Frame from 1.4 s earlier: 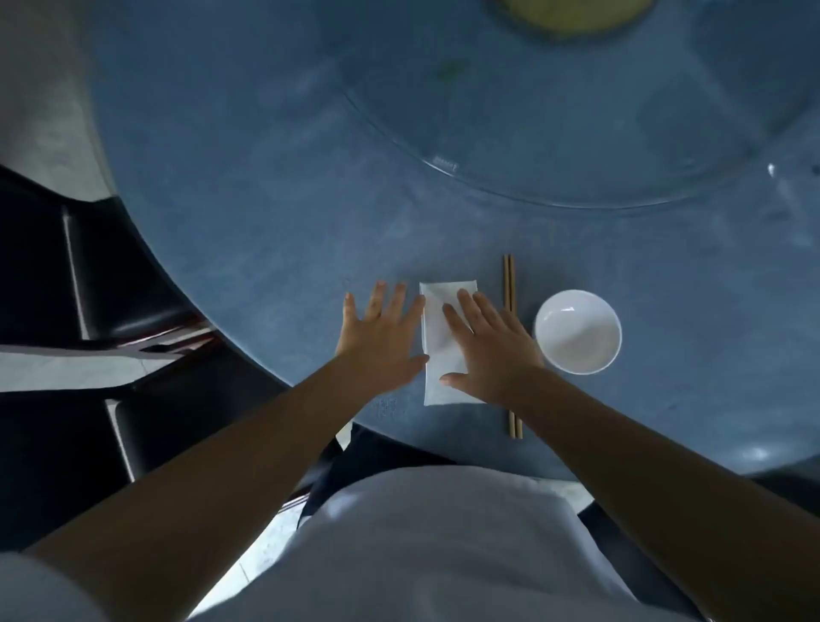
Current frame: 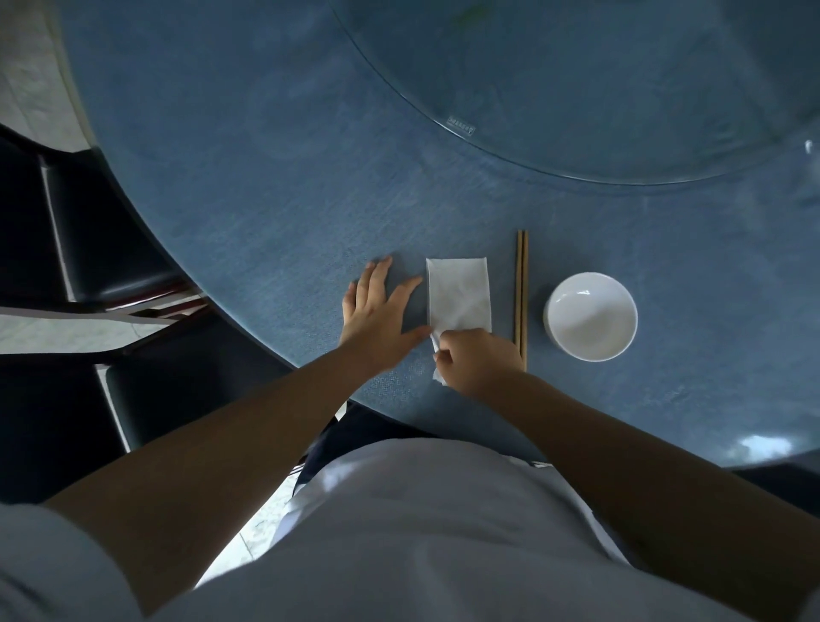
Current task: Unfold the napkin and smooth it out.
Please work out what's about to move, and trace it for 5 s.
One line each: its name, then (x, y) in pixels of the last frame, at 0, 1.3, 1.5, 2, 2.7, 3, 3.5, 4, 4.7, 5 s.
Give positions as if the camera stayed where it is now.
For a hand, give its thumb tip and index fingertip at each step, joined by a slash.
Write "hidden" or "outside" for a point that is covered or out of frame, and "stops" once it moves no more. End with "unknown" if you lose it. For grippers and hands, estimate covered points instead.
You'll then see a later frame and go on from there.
white paper napkin: (459, 317) (457, 326) (455, 330) (445, 330) (422, 344) (423, 345) (424, 342) (423, 337) (414, 305) (412, 308)
left hand: (428, 327)/(414, 277) (436, 328)/(440, 333) (439, 325)/(442, 334) (419, 320)/(421, 330) (354, 340)/(360, 342) (363, 323)/(347, 297) (370, 289)/(372, 292) (372, 282)/(373, 284) (404, 306)/(397, 258) (396, 328)/(383, 269)
right hand: (440, 348)/(449, 357) (458, 366)/(463, 378) (449, 358)/(467, 370) (466, 331)/(462, 345) (488, 361)/(493, 379) (465, 346)/(477, 314) (470, 285)/(461, 280) (475, 280)/(471, 289) (423, 307)/(423, 265) (423, 316)/(446, 264)

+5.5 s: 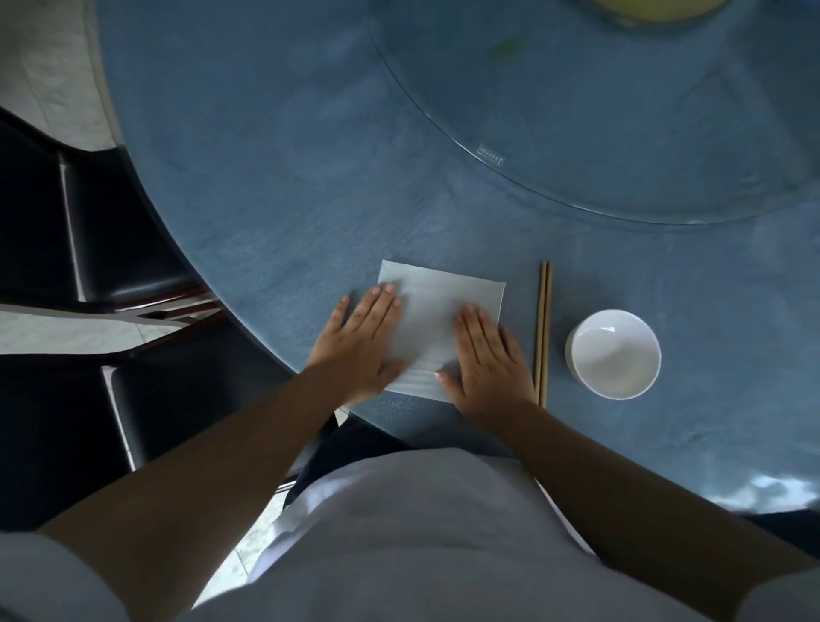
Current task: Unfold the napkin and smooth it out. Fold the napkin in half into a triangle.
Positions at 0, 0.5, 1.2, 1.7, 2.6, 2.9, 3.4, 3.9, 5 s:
white paper napkin: (433, 332) (433, 332) (430, 330) (420, 327) (418, 327) (417, 307) stops
left hand: (403, 357)/(391, 298) (375, 358)/(357, 343) (370, 335)/(358, 332) (354, 316)/(356, 303) (387, 266)/(386, 269) (391, 241)/(390, 227) (401, 335)/(382, 274) (409, 362)/(389, 302) (410, 365)/(409, 354)
right hand: (444, 371)/(466, 319) (479, 295)/(487, 268) (487, 287)/(488, 284) (489, 310)/(495, 323) (453, 272)/(448, 278) (455, 254)/(459, 246) (430, 323)/(441, 273) (423, 354)/(431, 303) (432, 379)/(430, 354)

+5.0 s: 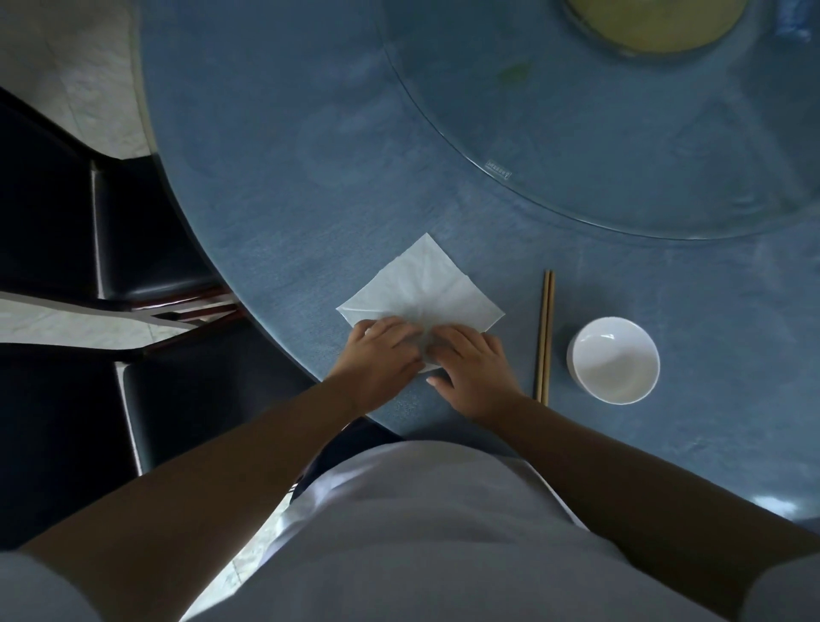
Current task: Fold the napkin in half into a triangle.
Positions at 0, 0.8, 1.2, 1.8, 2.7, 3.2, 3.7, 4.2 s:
white paper napkin: (422, 308) (426, 341) (417, 331) (417, 329) (427, 336) (428, 337) (432, 338) (429, 330)
left hand: (415, 364)/(415, 354) (392, 379)/(396, 376) (388, 345)/(381, 357) (376, 335)/(373, 344) (357, 353)/(366, 344) (375, 342)/(371, 326) (370, 337)/(374, 332) (431, 378)/(431, 330)
right hand: (436, 379)/(435, 355) (444, 368)/(451, 380) (447, 311)/(456, 328) (441, 290)/(455, 301) (496, 350)/(487, 324) (479, 340)/(488, 338) (498, 340)/(498, 351) (436, 366)/(445, 328)

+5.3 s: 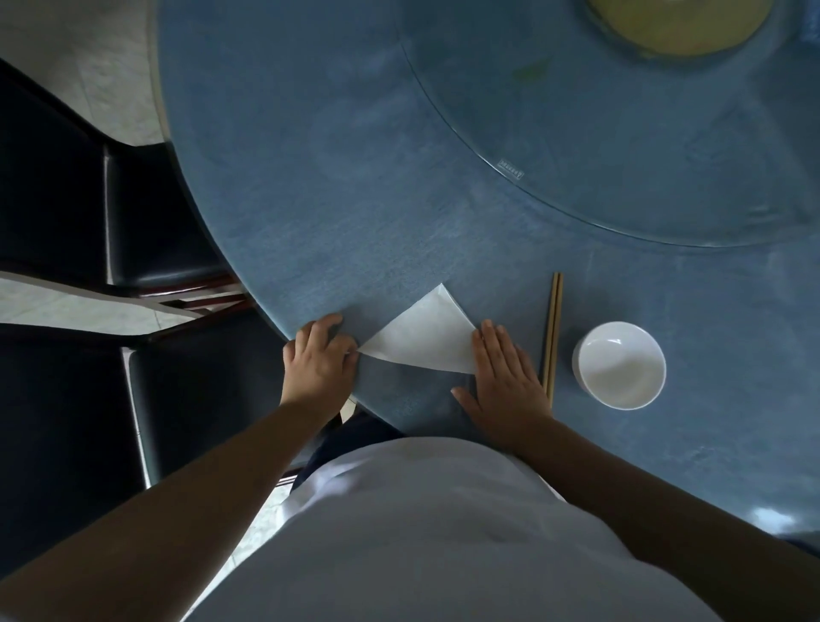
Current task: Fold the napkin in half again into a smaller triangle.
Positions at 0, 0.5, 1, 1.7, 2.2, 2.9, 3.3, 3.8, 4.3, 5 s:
white paper napkin: (432, 337) (430, 336) (419, 324) (413, 298) stops
left hand: (352, 355)/(351, 350) (364, 342)/(351, 336) (342, 306)/(345, 293) (376, 224)/(377, 202) (403, 348)/(400, 295) (395, 395)/(401, 355) (398, 372)/(394, 373) (392, 386)/(390, 370) (391, 363)/(393, 365) (394, 369)/(391, 323)
right hand: (456, 385)/(480, 333) (460, 406)/(461, 359) (453, 416)/(458, 382) (428, 377)/(423, 344) (451, 337)/(454, 294) (452, 339)/(466, 285) (452, 345)/(465, 294) (438, 367)/(435, 317) (419, 348)/(404, 320) (408, 346)/(410, 346)

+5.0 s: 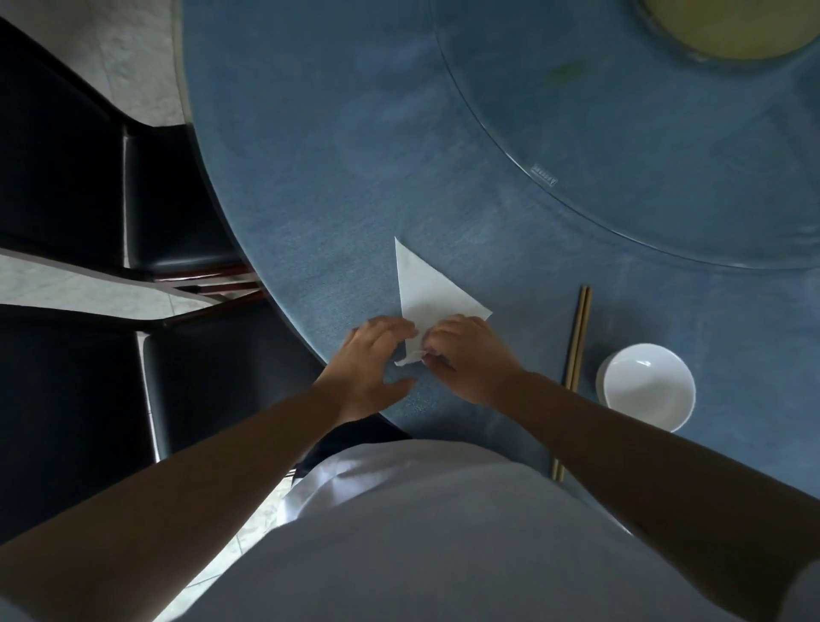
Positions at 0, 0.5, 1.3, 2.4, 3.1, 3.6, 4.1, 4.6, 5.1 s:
white paper napkin: (432, 301) (439, 337) (433, 331) (437, 330) (435, 328) (436, 329) stops
left hand: (412, 379)/(411, 331) (411, 376)/(415, 372) (420, 295)/(410, 281) (406, 280)/(407, 267) (417, 370)/(409, 363) (413, 353)/(411, 358) (416, 351)/(416, 345) (437, 354)/(440, 299) (425, 353)/(421, 282)
right hand: (428, 356)/(430, 357) (441, 370)/(437, 366) (474, 348)/(460, 332) (479, 354)/(481, 323) (466, 413)/(469, 355) (470, 410)/(474, 357) (472, 410)/(477, 353) (476, 406)/(487, 357) (476, 401)/(487, 351)

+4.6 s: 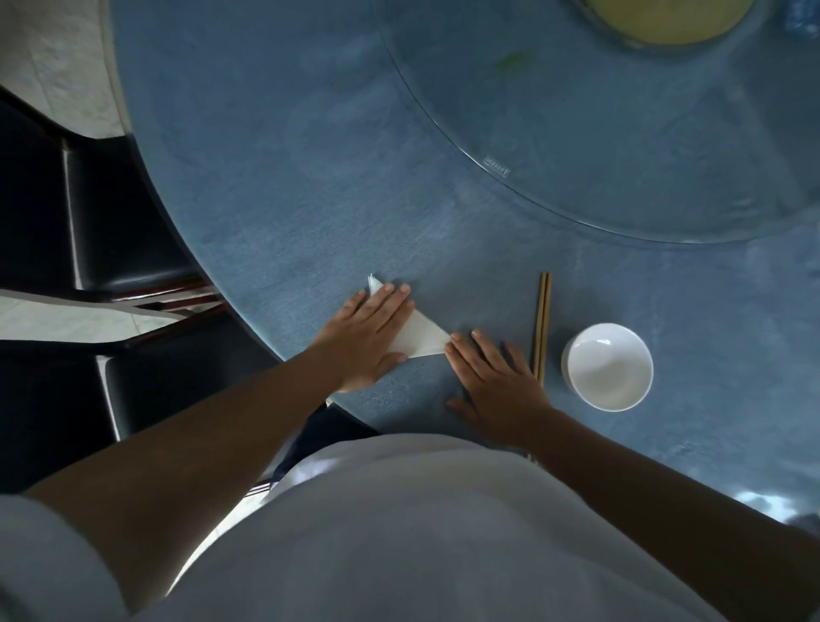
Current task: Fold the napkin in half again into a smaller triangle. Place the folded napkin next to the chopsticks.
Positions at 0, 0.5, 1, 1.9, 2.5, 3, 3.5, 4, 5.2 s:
white paper napkin: (409, 330) (409, 330) (409, 330) (409, 330) (406, 331) (406, 331) (407, 329) (397, 325) (499, 370)
left hand: (406, 352)/(405, 297) (394, 351)/(384, 281) (396, 356)/(382, 283) (386, 315)/(353, 257) (375, 284)/(371, 282) (372, 281)/(378, 284) (376, 292)/(376, 297) (388, 280)/(387, 282) (510, 300)/(510, 309)
right hand: (449, 399)/(456, 350) (447, 394)/(454, 343) (435, 398)/(447, 345) (456, 351)/(462, 334) (456, 344)/(461, 336) (459, 346)/(458, 333) (441, 342)/(451, 317) (420, 331)/(427, 341) (501, 426)/(496, 445)

